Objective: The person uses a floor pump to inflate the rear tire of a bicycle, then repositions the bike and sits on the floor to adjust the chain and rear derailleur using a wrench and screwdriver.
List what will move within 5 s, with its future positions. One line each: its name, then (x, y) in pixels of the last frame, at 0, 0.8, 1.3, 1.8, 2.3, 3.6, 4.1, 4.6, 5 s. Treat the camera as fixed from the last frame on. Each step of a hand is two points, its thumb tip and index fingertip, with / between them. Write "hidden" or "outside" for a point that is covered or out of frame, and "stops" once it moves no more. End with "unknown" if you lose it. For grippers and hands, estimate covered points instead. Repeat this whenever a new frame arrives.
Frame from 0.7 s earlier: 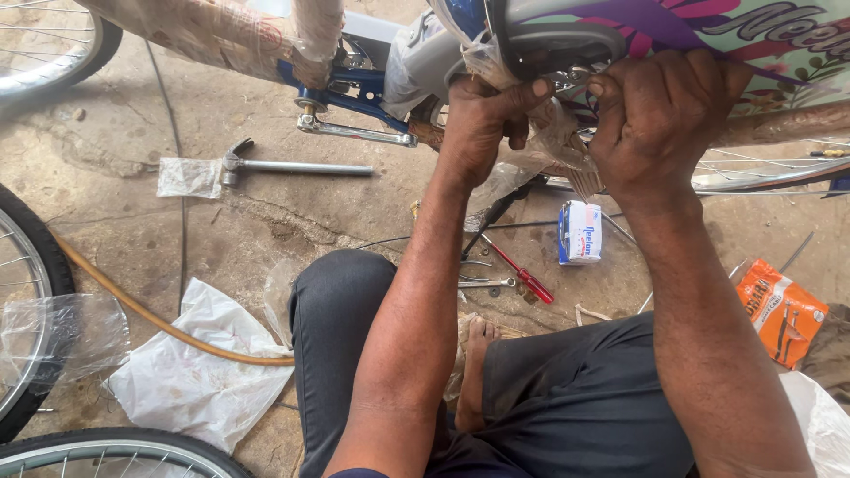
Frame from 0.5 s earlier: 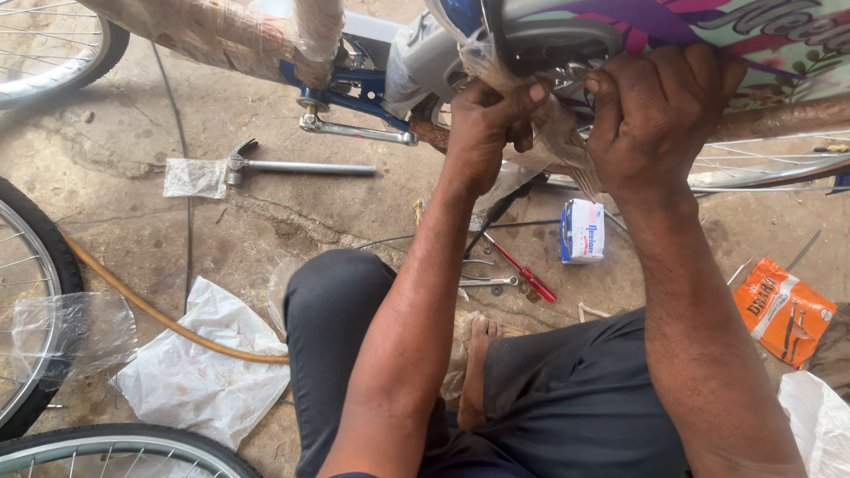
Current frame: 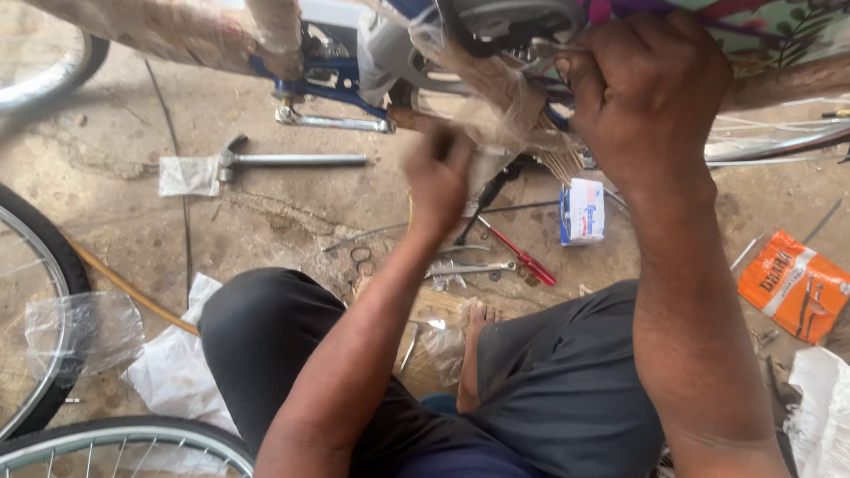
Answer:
red-handled screwdriver: (522, 256) (510, 286) (490, 236) (460, 121) (441, 104) (439, 99) (429, 203) (343, 227) (343, 227)
small silver wrench: (552, 50) (571, 49) (573, 48) (582, 48) (578, 49) hidden hidden (548, 114) (592, 108)
left hand: (473, 140)/(466, 141) (519, 271)/(505, 263) (479, 254)/(496, 231) (460, 139)/(451, 136) (444, 120)/(437, 129) (452, 112)/(431, 119) (415, 212)/(408, 219) (417, 245)/(416, 244) (469, 249)/(467, 263)
right hand: (583, 74)/(589, 67) (583, 56)/(604, 45) (586, 65)/(599, 58) (592, 61)/(603, 51) (585, 64)/(598, 53) (579, 59)/(598, 71) (583, 97)/(593, 88) (551, 126)/(564, 113) (598, 125)/(598, 109)

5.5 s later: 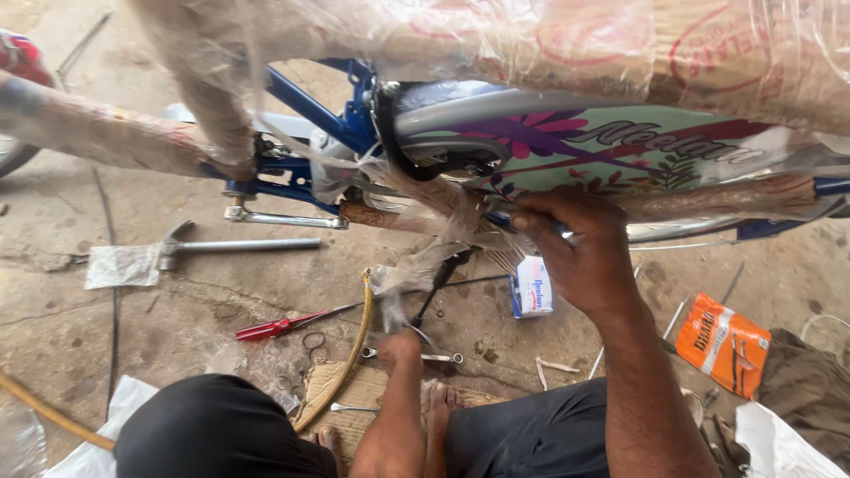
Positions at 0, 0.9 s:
metal pliers: (396, 316) (469, 362)
small silver wrench: (515, 216) (525, 200)
left hand: (409, 331)/(400, 342) (454, 330)/(469, 295)
right hand: (517, 221)/(519, 207) (534, 209)/(538, 191)

